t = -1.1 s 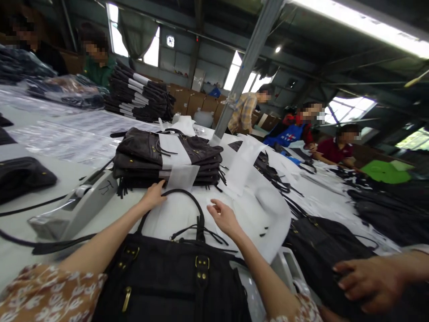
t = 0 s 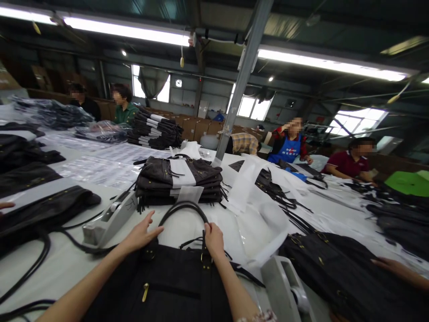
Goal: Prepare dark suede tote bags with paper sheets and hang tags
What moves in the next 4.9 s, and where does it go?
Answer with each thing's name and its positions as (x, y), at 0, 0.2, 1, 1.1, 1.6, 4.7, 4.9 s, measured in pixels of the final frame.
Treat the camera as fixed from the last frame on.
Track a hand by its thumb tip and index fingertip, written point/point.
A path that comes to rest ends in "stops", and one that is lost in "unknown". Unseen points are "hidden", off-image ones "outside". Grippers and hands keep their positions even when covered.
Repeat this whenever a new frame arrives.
dark suede tote bag: (171, 288) (171, 283) (180, 270) (182, 266) (187, 256) (206, 230) (206, 230)
small white hang tag: hidden hidden hidden hidden (215, 223) (204, 207) (201, 207)
left hand: (160, 226)/(153, 212) (169, 224)/(163, 211) (207, 211)/(200, 212) (201, 213)/(195, 216) (187, 214)/(184, 219) unknown
right hand: (208, 225)/(207, 227) (205, 234)/(210, 231) (209, 231)/(209, 233) (209, 231)/(209, 233) (217, 231)/(218, 229) (211, 213)/(206, 215) (205, 208)/(200, 215)

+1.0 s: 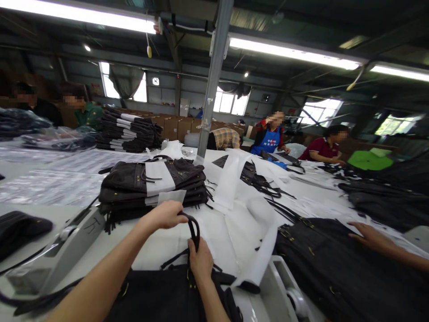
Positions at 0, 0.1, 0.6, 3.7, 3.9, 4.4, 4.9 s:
dark suede tote bag: (158, 300) (159, 295) (167, 277) (178, 251) stops
small white hang tag: hidden hidden (201, 227) (181, 215) (178, 216) (186, 220) (183, 217)
left hand: (187, 218)/(178, 220) (180, 222)/(173, 227) (165, 224)/(163, 230) unknown
right hand: (193, 240)/(195, 240) (193, 240)/(194, 241) (204, 236)/(205, 234) (189, 222)/(184, 224) (181, 217)/(178, 225) (184, 219)/(184, 231) (184, 216)/(178, 224)

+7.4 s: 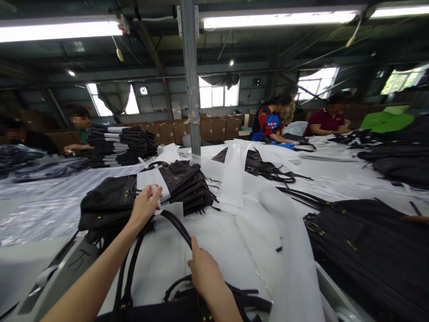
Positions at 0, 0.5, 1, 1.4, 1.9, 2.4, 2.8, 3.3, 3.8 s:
dark suede tote bag: (164, 313) (162, 318) (159, 319) (159, 320) outside outside outside outside outside
small white hang tag: (157, 202) (159, 205) (156, 205) (152, 218) (161, 219) (166, 248) (170, 236) stops
left hand: (160, 189)/(158, 188) (162, 201)/(162, 203) (159, 220)/(156, 200) (156, 224)/(163, 208) (165, 233)/(164, 230) (164, 243)/(162, 243) (165, 230)/(167, 221) outside outside
right hand: (194, 263)/(194, 237) (198, 263)/(194, 238) (199, 262)/(194, 242) (199, 259)/(194, 245) (205, 259)/(201, 243) (205, 258)/(203, 240) (201, 263)/(199, 248) (201, 260)/(197, 250) (189, 253)/(193, 245)

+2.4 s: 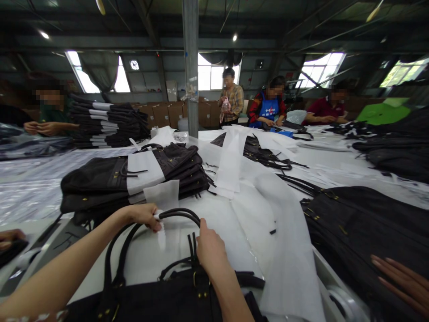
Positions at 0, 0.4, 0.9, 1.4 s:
dark suede tote bag: (161, 303) (160, 303) outside outside
small white hang tag: (161, 231) (166, 219) stops
left hand: (159, 226)/(157, 226) (160, 213)/(163, 204) outside outside
right hand: (201, 241)/(200, 224) (198, 245)/(195, 231) (197, 243)/(193, 233) (185, 237)/(189, 229)

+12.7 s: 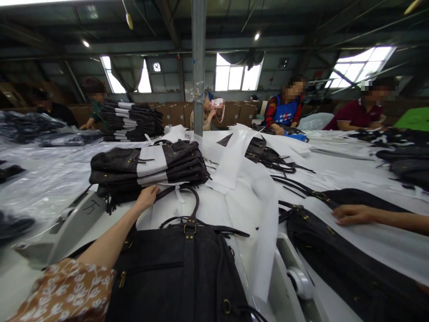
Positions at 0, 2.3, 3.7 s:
dark suede tote bag: (161, 277) outside outside

